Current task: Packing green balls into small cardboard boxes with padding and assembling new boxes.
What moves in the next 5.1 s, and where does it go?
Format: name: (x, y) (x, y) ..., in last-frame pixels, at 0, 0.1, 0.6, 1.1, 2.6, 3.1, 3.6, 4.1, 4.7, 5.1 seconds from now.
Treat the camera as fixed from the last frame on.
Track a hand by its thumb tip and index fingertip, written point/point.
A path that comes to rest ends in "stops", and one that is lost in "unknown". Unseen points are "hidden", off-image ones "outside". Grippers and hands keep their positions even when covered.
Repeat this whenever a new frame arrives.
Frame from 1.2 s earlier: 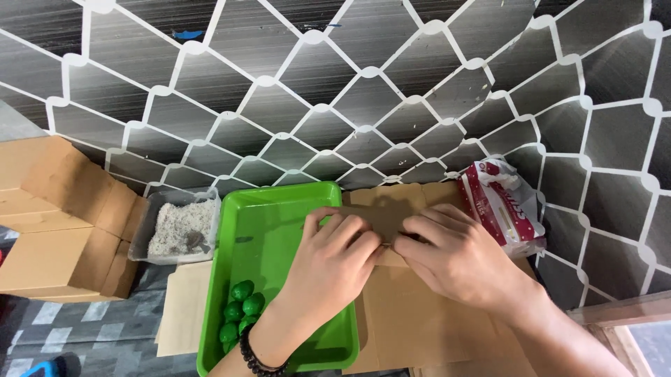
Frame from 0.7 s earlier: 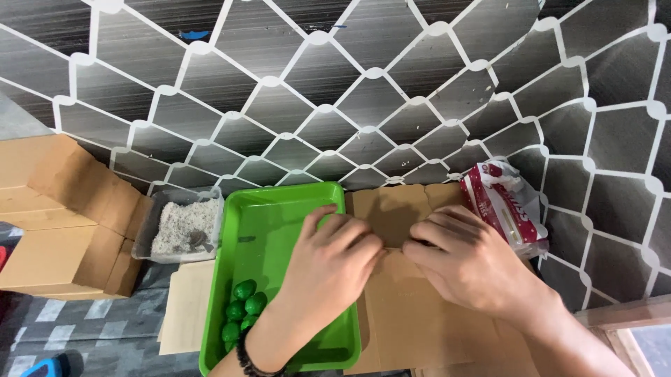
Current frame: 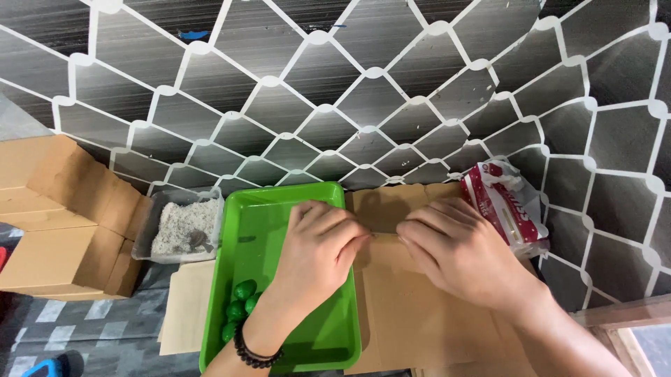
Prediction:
brown cardboard box blank: (384, 237) (382, 238) (377, 239) (383, 238) (405, 242) (410, 235) (379, 193) (392, 176) (368, 200) (394, 214)
left hand: (367, 230)/(361, 240) (373, 232)/(363, 240) (368, 234)/(362, 240) (364, 228)/(363, 237) (382, 233)/(384, 243) (386, 230)/(378, 238) (333, 192)/(331, 203) (281, 194)/(322, 193) (336, 221)/(338, 228) (335, 229)/(317, 194)
right hand: (404, 235)/(405, 236) (393, 237)/(396, 234) (383, 234)/(389, 239) (386, 224)/(388, 233) (420, 243)/(423, 236) (439, 228)/(428, 223) (482, 216)/(468, 203) (415, 275)/(387, 248) (421, 247)/(418, 211) (430, 208)/(442, 234)

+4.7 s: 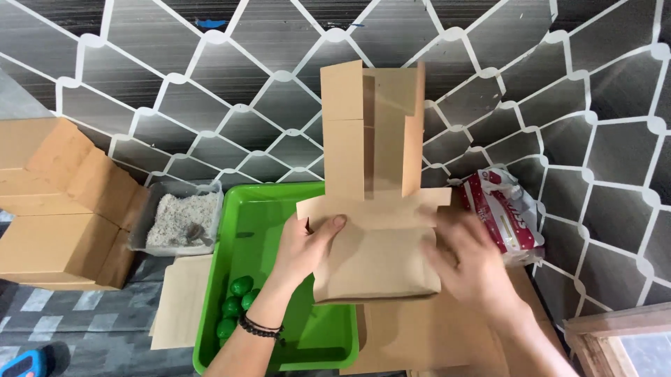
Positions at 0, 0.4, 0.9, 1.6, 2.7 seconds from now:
brown cardboard box blank: (375, 199) (398, 215) (390, 213) (381, 220) (397, 286)
left hand: (344, 218)/(344, 226) (342, 226)/(325, 191) (352, 224)/(336, 199) (327, 233)/(321, 225) (304, 197)/(333, 196)
right hand: (427, 247)/(426, 212) (434, 210)/(444, 237) (433, 212)/(434, 206) (436, 228)/(433, 233) (486, 247)/(428, 232)

